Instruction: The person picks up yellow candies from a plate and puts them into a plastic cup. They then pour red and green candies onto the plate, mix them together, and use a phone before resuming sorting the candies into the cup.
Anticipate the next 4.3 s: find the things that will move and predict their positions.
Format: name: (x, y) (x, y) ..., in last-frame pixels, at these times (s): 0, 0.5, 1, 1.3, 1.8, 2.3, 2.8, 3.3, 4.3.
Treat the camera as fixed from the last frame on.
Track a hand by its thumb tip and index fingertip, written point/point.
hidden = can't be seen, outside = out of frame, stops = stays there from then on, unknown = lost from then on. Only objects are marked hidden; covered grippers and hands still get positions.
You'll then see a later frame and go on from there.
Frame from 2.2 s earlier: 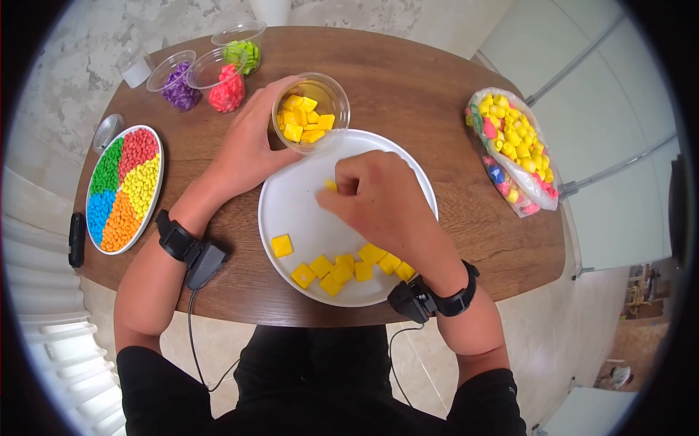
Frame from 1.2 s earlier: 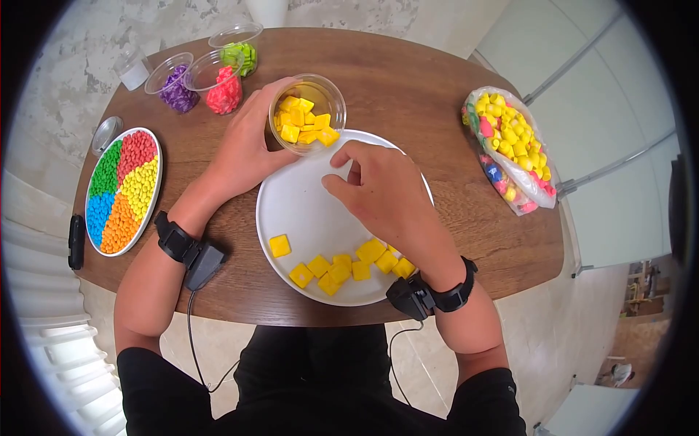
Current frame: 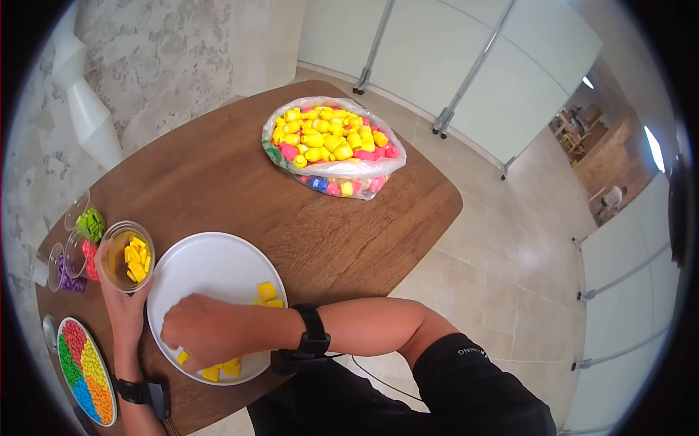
clear plastic cup of yellow candies: (127, 257) (120, 255) (133, 260) (131, 259) (130, 261) (138, 265) (145, 267) (127, 263) (119, 259)
yellow square candy: (182, 356) (184, 357) (175, 342) (167, 327) (152, 275) (154, 266) (154, 267) hidden hidden
left hand: (144, 276)/(108, 239) (138, 275)/(99, 238) (150, 280)/(118, 237) (149, 276)/(116, 236) (152, 278)/(121, 237) (160, 280)/(126, 237) (162, 280)/(130, 237) (150, 271)/(120, 232) (130, 274)/(99, 241)
right hand: (192, 360)/(186, 344) (196, 354)/(188, 343) (189, 343)/(183, 332) (181, 333)/(175, 320) (161, 285)/(166, 270) (162, 273)/(169, 271) (165, 273)/(168, 271) (151, 257)/(156, 253) (214, 359)/(202, 328)

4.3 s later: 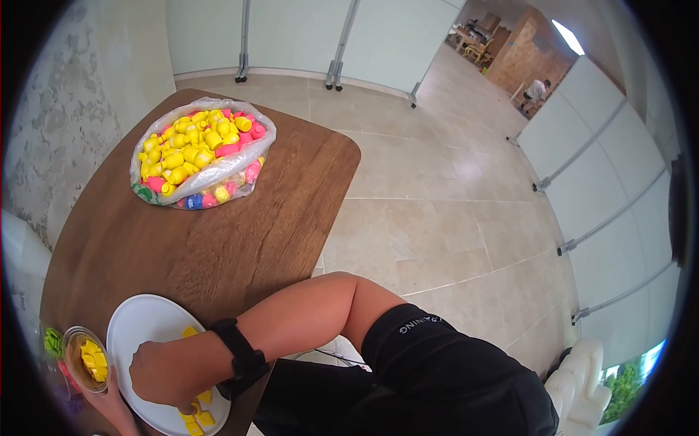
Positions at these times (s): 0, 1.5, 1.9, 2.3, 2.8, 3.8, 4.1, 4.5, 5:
yellow square candy: hidden hidden hidden hidden (198, 384) (198, 384) (193, 374) (152, 380) (158, 365)
right hand: (194, 410)/(171, 387) (201, 404)/(174, 389) (215, 389)/(171, 374) (206, 392)/(177, 383) (198, 379)/(186, 363) (177, 378)/(164, 365) (194, 372)/(182, 360) (155, 381)/(150, 368) (176, 364)/(177, 358)

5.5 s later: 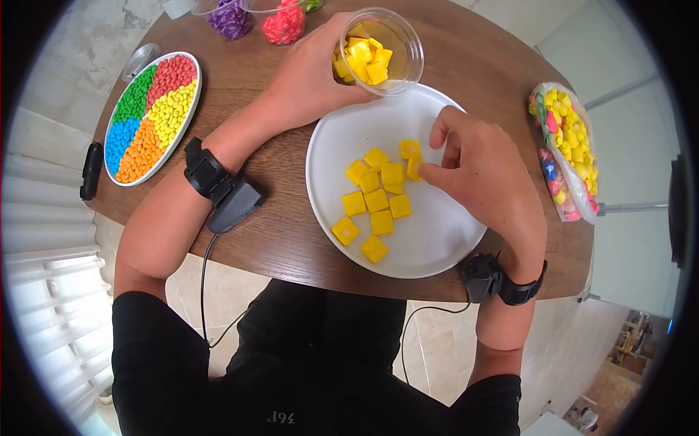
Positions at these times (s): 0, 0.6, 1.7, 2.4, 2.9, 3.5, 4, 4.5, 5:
clear plastic cup of yellow candies: (378, 52) (378, 53) (382, 53) (381, 53) (381, 53) (381, 54) (402, 54) (412, 59) (407, 59)
yellow square candy: (410, 149) (413, 145) (417, 133) (417, 133) (417, 133) (417, 133) (431, 138) (440, 141) (452, 126)
left hand: (371, 91)/(373, 23) (373, 91)/(374, 23) (374, 91)/(375, 20) (367, 90)/(374, 21) (373, 91)/(374, 21) (372, 91)/(374, 20) (401, 101)/(395, 29) stops
right hand: (435, 171)/(441, 156) (423, 161)/(423, 143) (424, 95)/(429, 133) unknown

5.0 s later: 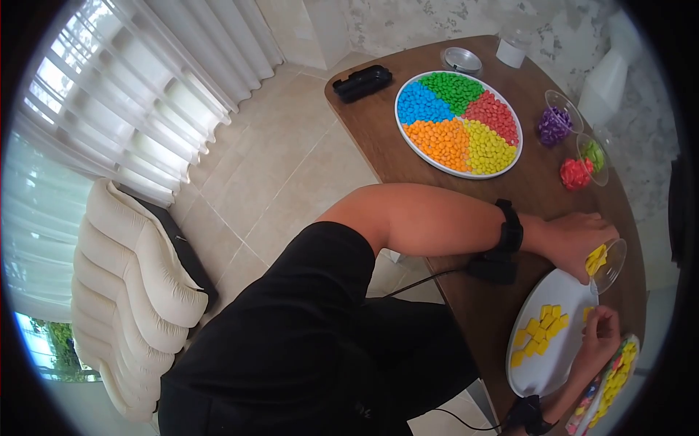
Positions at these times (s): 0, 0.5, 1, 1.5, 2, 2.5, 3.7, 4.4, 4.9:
yellow square candy: (587, 313) (577, 318) (579, 315) (575, 328) stops
right hand: (593, 312)/(592, 314) (587, 316)/(590, 315) (580, 317)/(585, 317) (441, 424)/(448, 418) (424, 356)/(436, 307) outside/(171, 396) (481, 296)/(454, 237) (471, 335)/(430, 290) unknown

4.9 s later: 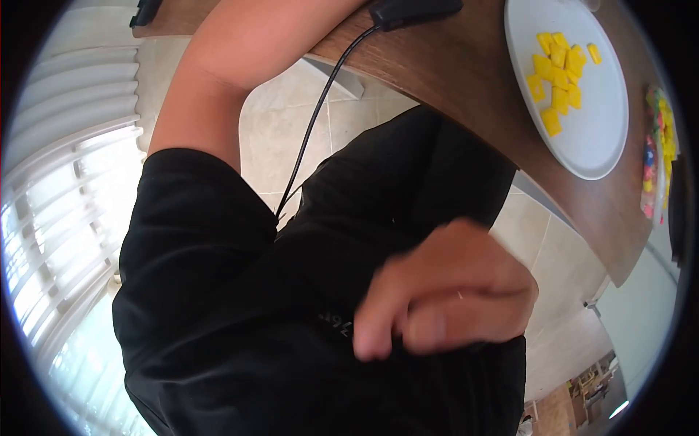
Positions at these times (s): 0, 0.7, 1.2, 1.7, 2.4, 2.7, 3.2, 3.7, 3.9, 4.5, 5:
yellow square candy: (578, 56) (578, 56) (578, 56) (578, 56) (578, 56) (578, 56) (578, 56) (578, 56) (586, 68) (591, 57) (594, 43)
yellow square candy: (594, 53) (594, 53) (594, 53) (594, 53) (613, 66) (622, 59) hidden hidden hidden hidden hidden

